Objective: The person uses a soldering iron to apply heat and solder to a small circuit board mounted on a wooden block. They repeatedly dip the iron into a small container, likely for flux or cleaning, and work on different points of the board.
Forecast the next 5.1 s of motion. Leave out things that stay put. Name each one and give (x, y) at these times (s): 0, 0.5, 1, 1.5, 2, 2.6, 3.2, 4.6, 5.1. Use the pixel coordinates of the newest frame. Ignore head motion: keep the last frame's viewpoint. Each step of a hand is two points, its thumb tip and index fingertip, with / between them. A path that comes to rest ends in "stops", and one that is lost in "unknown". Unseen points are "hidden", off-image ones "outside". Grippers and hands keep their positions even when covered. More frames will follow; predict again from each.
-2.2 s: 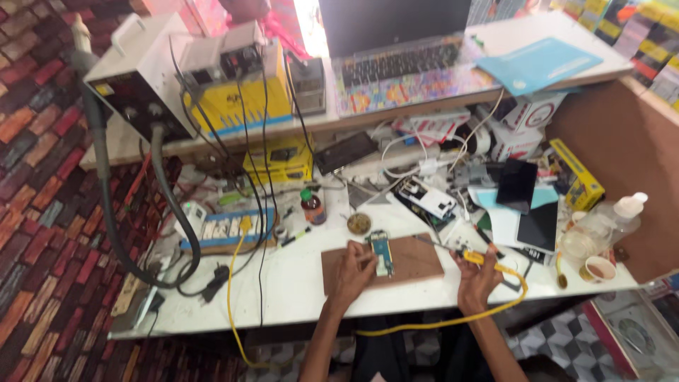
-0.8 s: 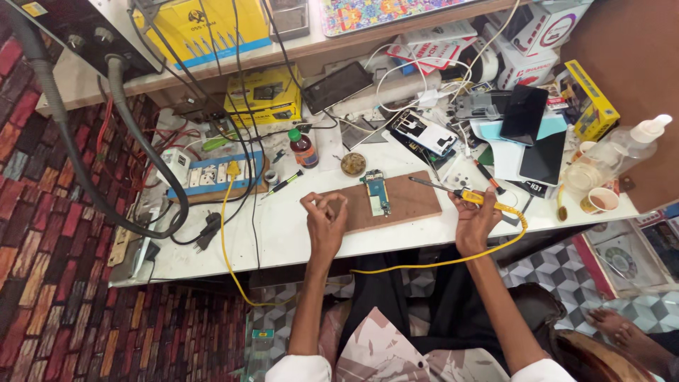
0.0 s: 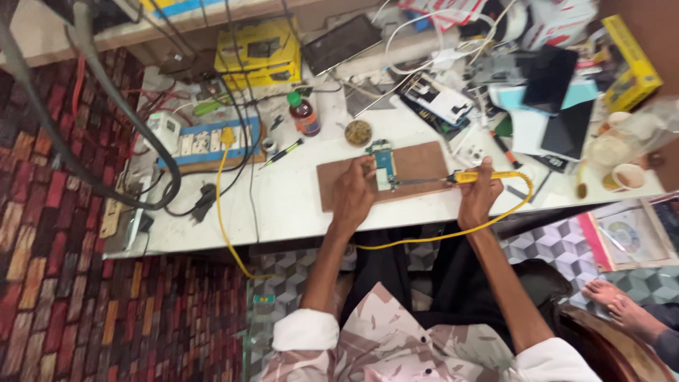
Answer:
yellow soldering iron: (466, 176) (461, 181) (462, 182) (456, 178) (426, 178) (498, 149) (498, 139) (443, 127) (415, 129)
left hand: (363, 179)/(368, 159) (375, 175)/(370, 159) (377, 181)/(369, 153) (381, 180)/(364, 147) (382, 178)/(362, 145) (380, 183)/(374, 163) (369, 158)/(362, 137) (359, 182)/(340, 162) (350, 183)/(354, 172)
right hand: (489, 160)/(470, 172) (485, 167)/(471, 175) (488, 168)/(472, 177) (479, 161)/(469, 179) (425, 162)/(438, 175) (529, 143)/(503, 150) (525, 135)/(498, 140) (463, 117)/(443, 125) (428, 122)/(417, 128)

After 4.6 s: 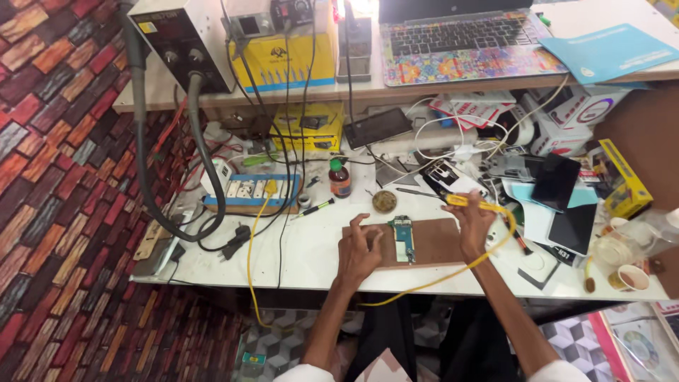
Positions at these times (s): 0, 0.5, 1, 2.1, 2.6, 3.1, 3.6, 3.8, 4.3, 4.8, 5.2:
yellow soldering iron: (457, 199) (433, 198) (436, 196) (428, 199) stops
left hand: (380, 236)/(366, 215) (371, 236)/(376, 226) (372, 230)/(378, 224) (374, 268)/(373, 253) (351, 261)/(367, 248) (360, 261)/(376, 245) (357, 256)/(371, 239) (354, 258)/(367, 240) (355, 254)/(374, 235) (355, 234)/(372, 210) (357, 237)/(371, 217)
right hand: (475, 193)/(458, 198) (445, 193)/(434, 198) (448, 191)/(437, 195) (437, 195)/(427, 198) stops

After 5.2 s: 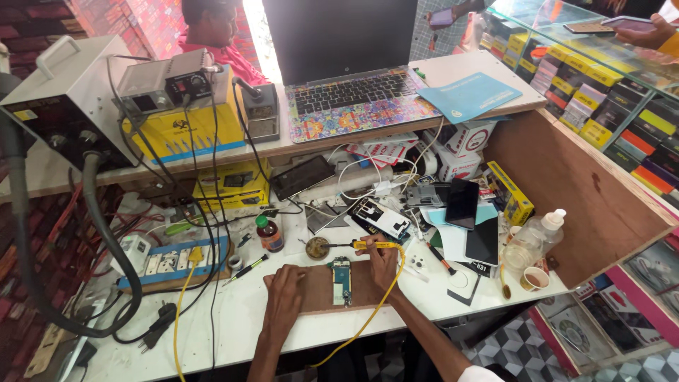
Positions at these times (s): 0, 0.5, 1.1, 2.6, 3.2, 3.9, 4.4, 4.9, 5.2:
left hand: (294, 295)/(305, 271) (289, 275)/(292, 259) (303, 283)/(305, 272) (306, 293)/(316, 274) (307, 302)/(315, 274) (305, 298)/(313, 277) (303, 299)/(314, 270) stops
right hand: (368, 239)/(361, 242) (369, 238)/(360, 241) (371, 233)/(366, 235) (358, 238)/(353, 236) (357, 243)/(352, 239) (345, 255)/(349, 243) (345, 256)/(349, 245) (352, 251)/(356, 242) (349, 252)/(353, 243)

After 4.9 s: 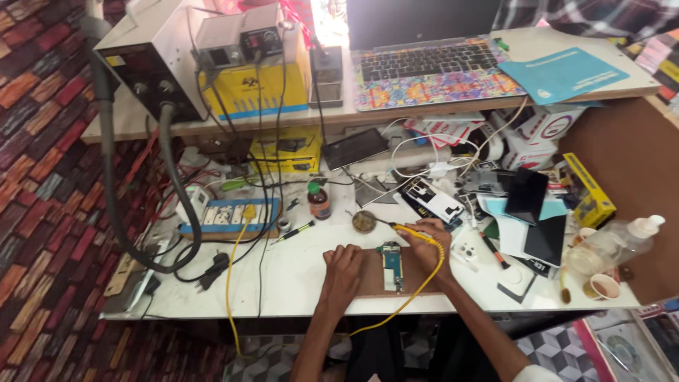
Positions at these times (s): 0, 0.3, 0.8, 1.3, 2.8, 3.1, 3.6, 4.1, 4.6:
yellow soldering iron: (404, 228) (401, 229) (411, 236) (433, 232) (454, 253) (453, 255) (458, 257) (464, 274) (466, 274)
small blue-green circuit board: (392, 266) (392, 266) (392, 266) (392, 266) (392, 266) (392, 266) (392, 266) (392, 266) (385, 251)
left hand: (352, 274)/(363, 254) (352, 270)/(365, 250) (357, 273)/(362, 250) (350, 257)/(359, 235) (376, 256)/(379, 251) (375, 262)/(380, 259) (374, 258)/(376, 252) (369, 246)/(370, 241) (372, 246)/(382, 239)
right hand: (401, 233)/(406, 225) (398, 234)/(403, 225) (402, 242)/(405, 235) (438, 240)/(439, 231) (468, 260)/(453, 250) (465, 263)/(454, 253) (467, 266)/(459, 257) (490, 267)/(467, 270) (499, 269)/(474, 274)

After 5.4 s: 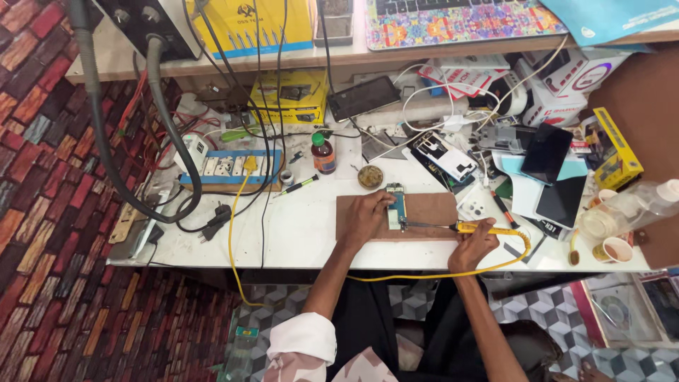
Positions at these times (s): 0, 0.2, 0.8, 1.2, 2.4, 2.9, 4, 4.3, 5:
yellow soldering iron: (466, 227) (464, 228) (463, 223) (466, 224) (436, 205) (423, 225) (497, 224) (481, 227) (469, 228)
left hand: (389, 199)/(393, 196) (389, 199)/(392, 197) (387, 197)/(391, 195) (387, 197)/(391, 195) (384, 197)/(390, 195) (384, 197)/(389, 194) (378, 189)/(383, 186) (368, 206)/(375, 191) (373, 217)/(382, 200)
right hand: (495, 219)/(470, 233) (492, 218)/(467, 233) (484, 207)/(467, 222) (493, 210)/(470, 225) (440, 185)/(448, 204) (406, 238)/(421, 222) (531, 228)/(505, 222) (516, 224)/(490, 226) (506, 221)/(478, 228)

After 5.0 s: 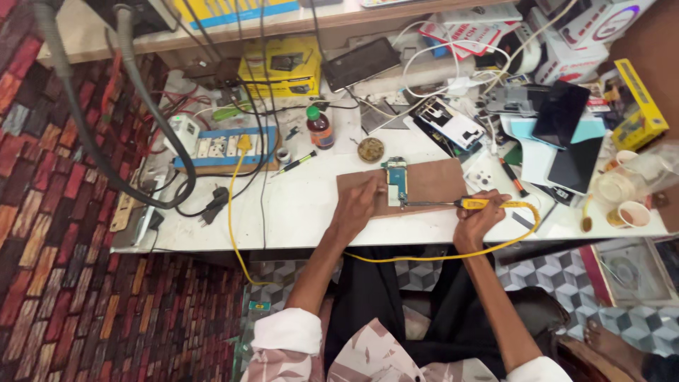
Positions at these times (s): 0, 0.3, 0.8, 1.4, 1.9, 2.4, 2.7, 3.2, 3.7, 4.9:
yellow soldering iron: (472, 203) (474, 201) (475, 198) (474, 198) (473, 196) (472, 192) (462, 187) (424, 183) (417, 176) (430, 179)
right hand: (511, 196)/(482, 202) (512, 196)/(482, 202) (514, 191)/(487, 197) (512, 188)/(485, 196) (510, 187)/(483, 196) (504, 177)/(476, 193) (485, 167)/(471, 183) (422, 166)/(433, 182) (398, 182)/(416, 176) (414, 185)/(427, 180)

